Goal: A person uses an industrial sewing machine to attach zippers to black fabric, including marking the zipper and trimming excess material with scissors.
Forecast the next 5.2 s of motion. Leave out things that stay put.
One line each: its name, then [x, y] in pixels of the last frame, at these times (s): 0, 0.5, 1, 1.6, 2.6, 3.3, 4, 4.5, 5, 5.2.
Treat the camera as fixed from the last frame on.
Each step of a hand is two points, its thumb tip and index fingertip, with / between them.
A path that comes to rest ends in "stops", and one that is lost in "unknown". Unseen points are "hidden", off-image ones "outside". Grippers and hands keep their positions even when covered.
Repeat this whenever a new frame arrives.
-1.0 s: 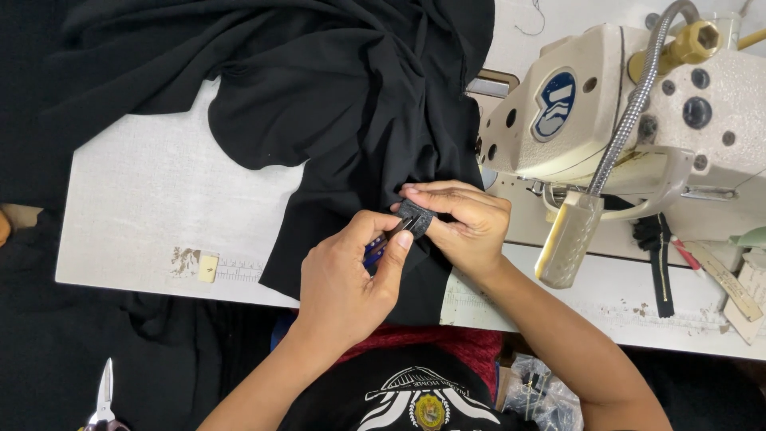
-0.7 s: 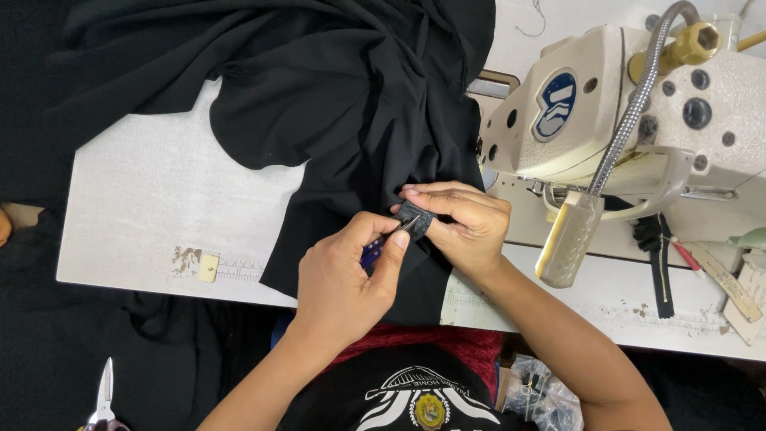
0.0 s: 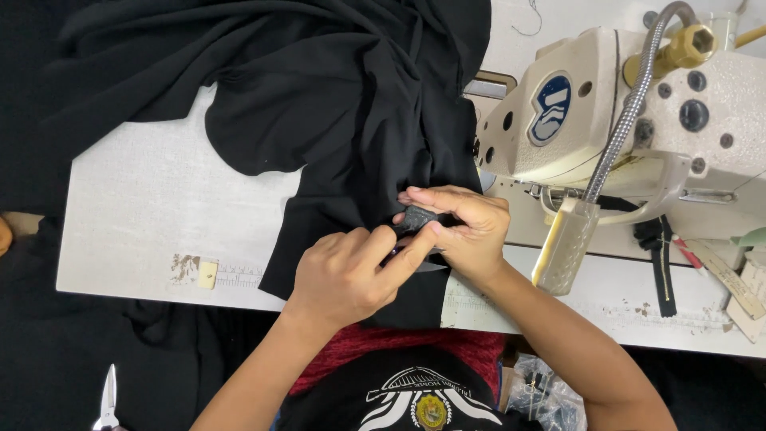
blue-handled thread snips: [393, 251] [408, 277] [405, 258] [403, 258] [400, 258] [395, 258] [384, 252] stops
left hand: [397, 241]/[436, 224] [396, 271]/[429, 239] [418, 264]/[397, 241] [418, 259]/[391, 254] [419, 261]/[395, 243] [418, 257]/[392, 246] [404, 256]/[384, 246] [414, 259]/[392, 244] [410, 250]/[390, 248] [408, 248]/[390, 247]

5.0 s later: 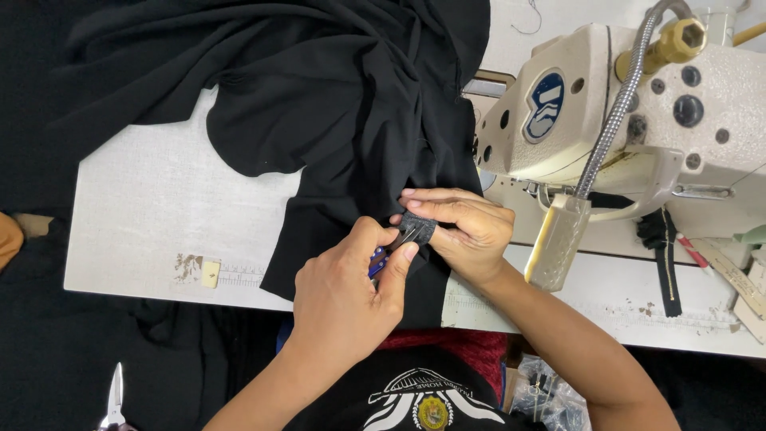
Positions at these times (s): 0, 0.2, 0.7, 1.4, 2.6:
blue-handled thread snips: [384, 254] [383, 253] [375, 245] [372, 236] [385, 241]
left hand: [408, 248]/[389, 247] [406, 246]/[388, 245] [408, 246]/[384, 222] [388, 233]/[389, 228] [399, 231]/[401, 226]
right hand: [405, 225]/[414, 209] [405, 226]/[412, 208] [402, 217]/[416, 204] [403, 206]/[416, 204] [406, 206]/[420, 202]

